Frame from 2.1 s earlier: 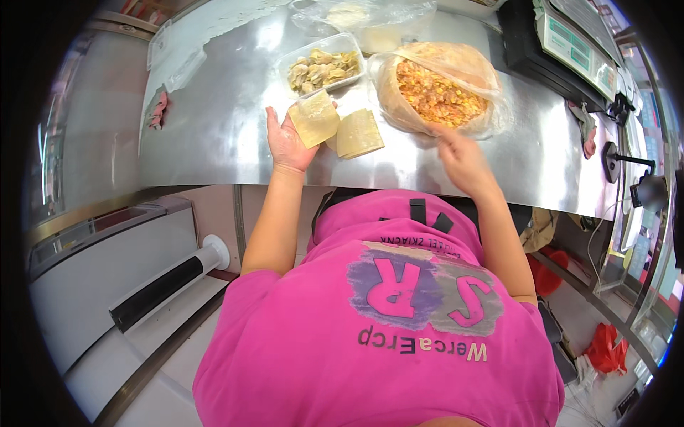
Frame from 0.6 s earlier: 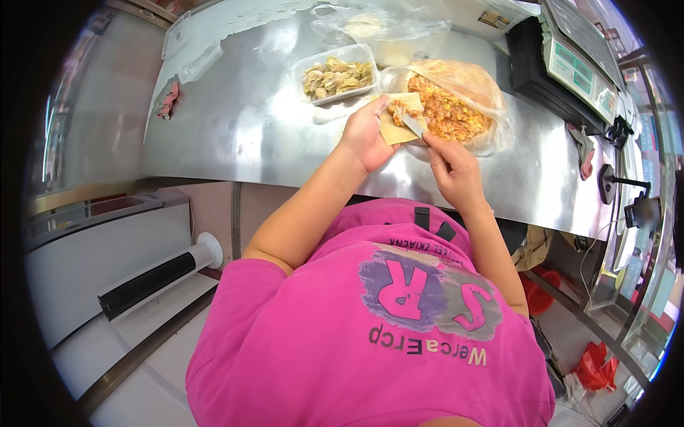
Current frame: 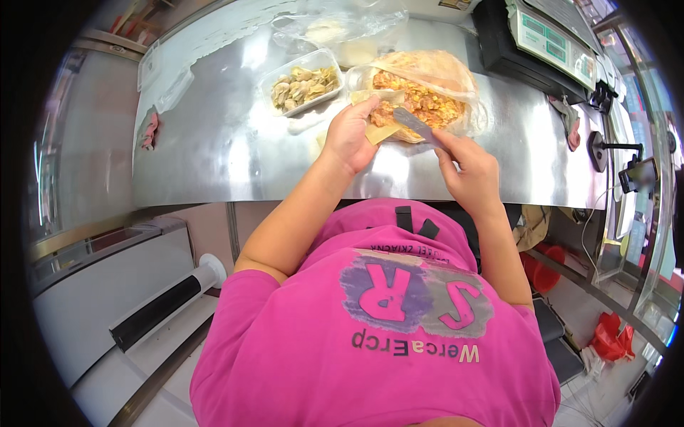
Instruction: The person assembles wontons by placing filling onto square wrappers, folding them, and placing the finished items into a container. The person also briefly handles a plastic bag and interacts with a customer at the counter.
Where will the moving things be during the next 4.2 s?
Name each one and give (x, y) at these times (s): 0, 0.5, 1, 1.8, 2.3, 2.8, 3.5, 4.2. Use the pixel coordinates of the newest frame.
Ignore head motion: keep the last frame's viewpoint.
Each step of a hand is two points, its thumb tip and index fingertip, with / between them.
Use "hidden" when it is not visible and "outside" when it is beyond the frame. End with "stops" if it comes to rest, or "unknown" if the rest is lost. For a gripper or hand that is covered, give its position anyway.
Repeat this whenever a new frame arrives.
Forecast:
metal filling spatula: (417, 126) (459, 130) (450, 121) (453, 126) (450, 149) (434, 147) (448, 149) (448, 137)
square wonton wrapper: (379, 116) (393, 109) (397, 108) (394, 106) (440, 121) (414, 109) (282, 86) (283, 101)
left hand: (372, 96)/(390, 92) (381, 93)/(401, 91) (386, 93)/(402, 89) (380, 87)/(403, 86) (445, 134)/(449, 114) (435, 115)/(428, 101) (294, 88)/(279, 85) (329, 133)/(330, 130)
right hand: (442, 153)/(436, 137) (473, 148)/(470, 134) (466, 143)/(463, 129) (469, 143)/(467, 131) (452, 156)/(441, 148) (449, 158)/(434, 149) (468, 167)/(459, 160) (467, 157)/(463, 146)

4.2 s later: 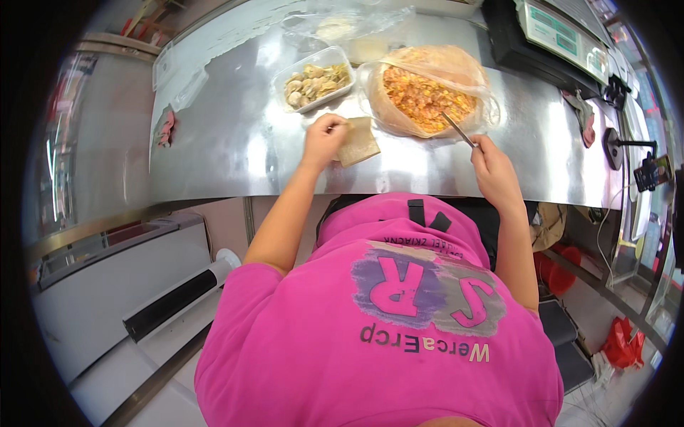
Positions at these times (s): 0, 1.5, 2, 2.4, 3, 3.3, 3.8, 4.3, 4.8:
metal filling spatula: (460, 131) (449, 120) (461, 118) (476, 121) (446, 107) (449, 117) (455, 141) (432, 140) (442, 116)
square wonton wrapper: (356, 139) (420, 110) (425, 109) (426, 106) (432, 108) (424, 96) (442, 101) (382, 84) (312, 76)
left hand: (342, 129)/(343, 126) (413, 93)/(422, 92) (414, 90)/(423, 90) (411, 84)/(422, 86) (414, 82)/(431, 81) (409, 76)/(429, 73) (458, 109)/(451, 96) (397, 80)/(402, 90) (311, 79)/(301, 77)
right hand: (479, 151)/(475, 140) (471, 144)/(464, 132) (487, 141)/(479, 125) (493, 141)/(488, 125) (470, 137)/(468, 120) (468, 144)/(462, 133) (469, 151)/(455, 139) (462, 156)/(451, 145) (456, 137)/(457, 140)

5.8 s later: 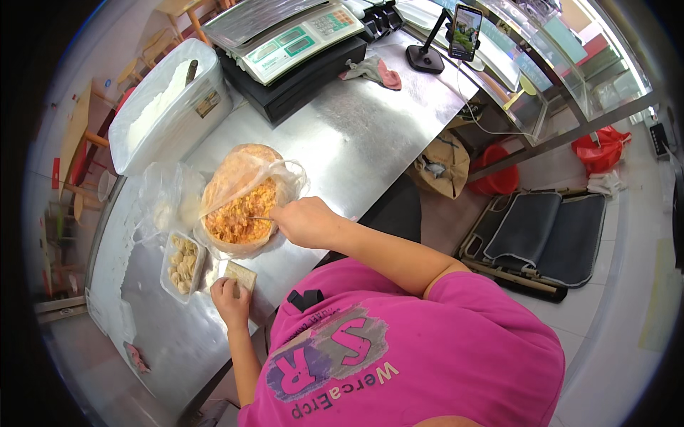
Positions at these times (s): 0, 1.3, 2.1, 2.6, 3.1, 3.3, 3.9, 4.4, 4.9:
metal filling spatula: (261, 218) (265, 214) (247, 272) (249, 216) (257, 231) (253, 225) (243, 239) (279, 208) (267, 213)
square wonton wrapper: (239, 278) (207, 284) (198, 307) (240, 262) (236, 282) (226, 262) (226, 246) (212, 266) (225, 266)
left hand: (241, 289)/(234, 282) (196, 294)/(197, 278) (196, 307)/(195, 295) (245, 258)/(242, 244) (234, 271)/(238, 256) (219, 252)/(227, 236) (212, 237)/(223, 219) (210, 249)/(215, 241) (225, 251)/(227, 241)
right hand: (284, 223)/(284, 222) (290, 219)/(287, 214) (261, 266)/(257, 263) (273, 216)/(264, 210) (267, 228)/(259, 229) (266, 223)/(257, 221) (278, 235)/(262, 233) (288, 208)/(279, 201) (280, 212)/(275, 208)

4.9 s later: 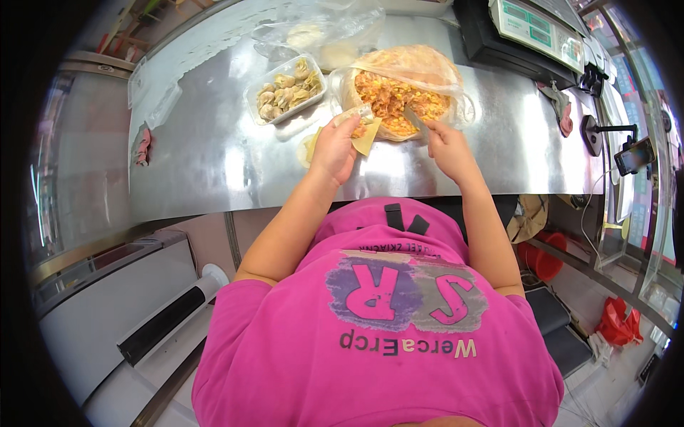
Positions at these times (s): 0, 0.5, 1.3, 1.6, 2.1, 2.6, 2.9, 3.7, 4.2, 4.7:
metal filling spatula: (417, 121) (418, 139) (412, 152) (397, 144) (411, 143) (432, 156) (438, 148) (435, 141) (444, 120) (407, 136)
square wonton wrapper: (359, 129) (383, 109) (383, 113) (371, 105) (241, 109) (262, 101) (279, 105) hidden hidden hidden
square wonton wrapper: (313, 147) (313, 147) (313, 147) (313, 147) (313, 147) (313, 147) (313, 147) (326, 129) (362, 137) (363, 143)
left hand: (356, 116)/(361, 109) (365, 92)/(382, 85) (408, 115)/(396, 107) (389, 103)/(388, 99) (259, 92)/(262, 99) (273, 95)/(262, 100) (300, 110)/(291, 103) (297, 121)/(324, 114) (341, 109)/(380, 113) (353, 125)/(366, 119)
right hand: (432, 131)/(426, 124) (444, 159)/(436, 146) (427, 161)/(408, 151) (413, 162)/(395, 145) (437, 167)/(424, 156) (452, 171)/(444, 164) (458, 167)/(449, 160) (452, 159)/(443, 154) (461, 144)/(455, 131) (421, 145)/(415, 134)

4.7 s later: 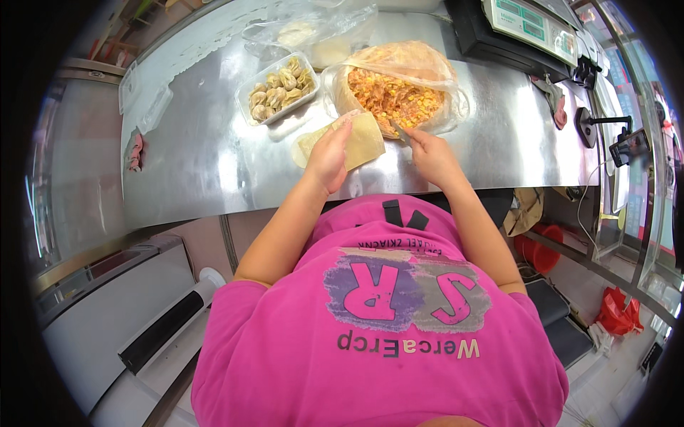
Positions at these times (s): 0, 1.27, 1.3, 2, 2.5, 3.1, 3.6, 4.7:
metal filling spatula: (402, 132) (417, 125) (414, 125) (398, 146) (380, 149) (418, 139) (428, 140) (437, 143)
square wonton wrapper: (358, 140) (375, 110) (379, 110) (373, 109) (295, 78) (250, 93) hidden hidden
left hand: (347, 123)/(360, 116) (355, 84)/(378, 79) (361, 87)/(384, 81) (397, 114)/(388, 102) (321, 70)/(325, 78) (267, 94)/(252, 84) (317, 156)/(318, 144) (326, 159)/(326, 155)
right hand: (416, 141)/(409, 130) (438, 150)/(428, 138) (435, 151)/(425, 139) (417, 159)/(400, 146) (412, 169)/(393, 157) (440, 162)/(425, 151) (446, 162)/(434, 151) (454, 164)/(441, 155)

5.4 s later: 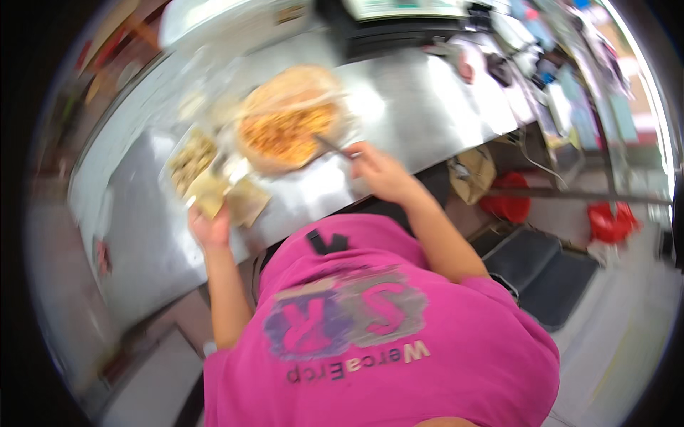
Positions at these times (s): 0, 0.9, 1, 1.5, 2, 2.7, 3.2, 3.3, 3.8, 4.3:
metal filling spatula: (335, 147) (281, 178) (304, 149) (319, 155) (300, 152) (313, 159) (317, 187) (314, 184) (283, 187) (292, 188)
square wonton wrapper: (208, 192) (190, 219) (202, 213) (260, 201) (266, 170) (242, 169) (257, 174) (252, 179) (234, 174) (165, 184)
left hand: (194, 201)/(200, 183) (181, 213)/(197, 193) (199, 201)/(214, 186) (270, 185)/(277, 177) (260, 152)/(279, 142) (246, 148)/(261, 133) (303, 153)/(294, 151) (299, 153)/(289, 147) (263, 156)/(269, 155) (169, 165)/(174, 179)
right hand: (361, 163)/(350, 155) (310, 182)/(299, 173) (332, 163)/(319, 153) (332, 159)/(323, 154) (325, 164)/(312, 156) (338, 176)/(326, 167) (332, 188)/(314, 181) (330, 188)/(312, 182) (305, 197)/(289, 190) (320, 197)/(304, 195)

